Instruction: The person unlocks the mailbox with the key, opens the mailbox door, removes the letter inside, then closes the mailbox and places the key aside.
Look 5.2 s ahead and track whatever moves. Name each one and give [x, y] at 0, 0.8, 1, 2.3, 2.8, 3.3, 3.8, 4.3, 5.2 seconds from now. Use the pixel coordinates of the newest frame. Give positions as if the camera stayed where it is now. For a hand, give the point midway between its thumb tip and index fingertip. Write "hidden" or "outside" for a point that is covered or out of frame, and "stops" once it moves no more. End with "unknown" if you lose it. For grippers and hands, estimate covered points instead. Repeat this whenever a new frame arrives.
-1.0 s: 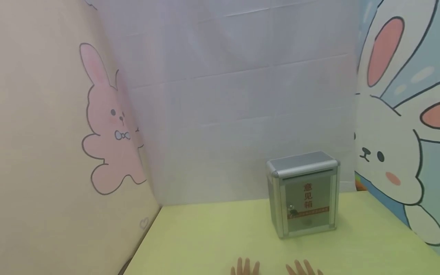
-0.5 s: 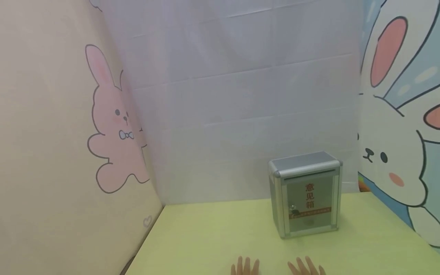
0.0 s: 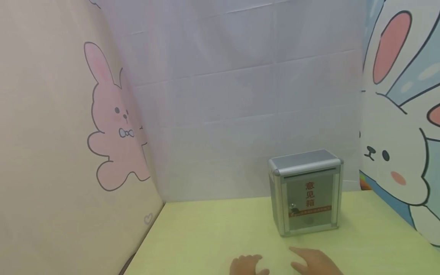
silver metal mailbox: [307, 194] [307, 194] [307, 194] [305, 193] [301, 198] [298, 203] [289, 208] [280, 215] [273, 222]
small black-headed key: [295, 209] [295, 209] [295, 209] [295, 209] [288, 214] [282, 220] [271, 227] [260, 236] [252, 243]
left hand: [264, 266] [276, 220] [277, 202] [276, 184] [271, 188] [263, 193] [252, 198] [239, 205] [229, 213]
right hand: [289, 257] [333, 211] [343, 195] unknown

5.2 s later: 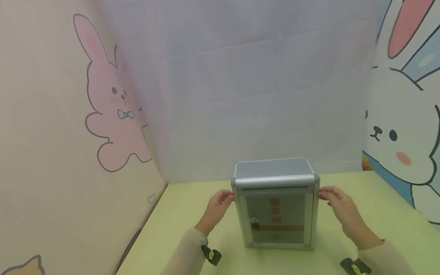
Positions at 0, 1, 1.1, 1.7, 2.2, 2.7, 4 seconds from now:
left hand: [232, 196] [238, 215] stops
right hand: [321, 193] [255, 228] [254, 229] [254, 231] [255, 231] [254, 232] [257, 240]

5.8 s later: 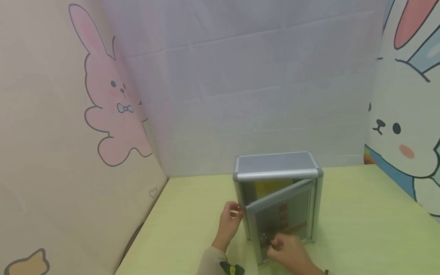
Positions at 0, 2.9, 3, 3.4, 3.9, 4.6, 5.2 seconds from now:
yellow envelope: [269, 188] hidden hidden hidden [256, 196] [242, 215] [237, 217]

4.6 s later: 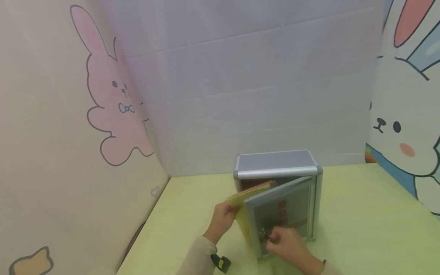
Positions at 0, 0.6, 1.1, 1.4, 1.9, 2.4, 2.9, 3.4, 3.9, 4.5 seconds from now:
yellow envelope: [243, 213] [238, 215] [232, 223] [227, 226] [222, 230] [221, 234] [221, 237] [223, 239] [224, 241] [225, 243]
left hand: [240, 206] [227, 207] [217, 212] [210, 215] [203, 215] [201, 219] [202, 222] [203, 223] [204, 226] [205, 228]

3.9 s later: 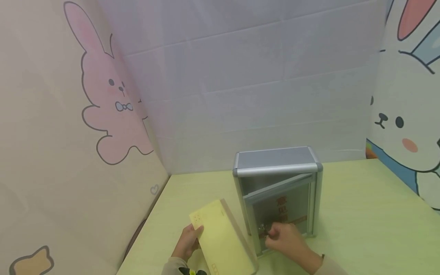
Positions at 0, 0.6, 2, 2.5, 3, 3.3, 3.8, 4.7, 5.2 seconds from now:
yellow envelope: [223, 240] [225, 242] [226, 246] [226, 249] stops
left hand: [204, 225] [205, 227] [208, 230] [209, 232] [209, 233] [210, 234] [208, 236] [207, 242] [203, 248]

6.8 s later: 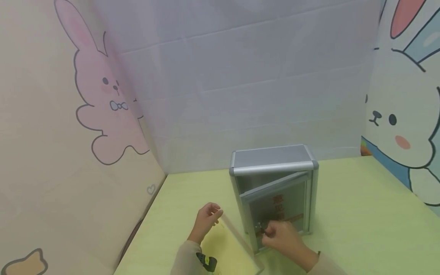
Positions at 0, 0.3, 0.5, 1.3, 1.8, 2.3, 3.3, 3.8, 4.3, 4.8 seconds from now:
small black-headed key: [263, 229] [261, 228] [261, 227] [256, 222] [255, 216] [254, 210] stops
left hand: [220, 211] [221, 202] [225, 199] [232, 195] [233, 198] [237, 197] stops
right hand: [266, 239] [265, 238] [264, 236] [259, 230] [255, 225] [254, 220] [251, 213] [252, 216] [254, 218] [255, 219]

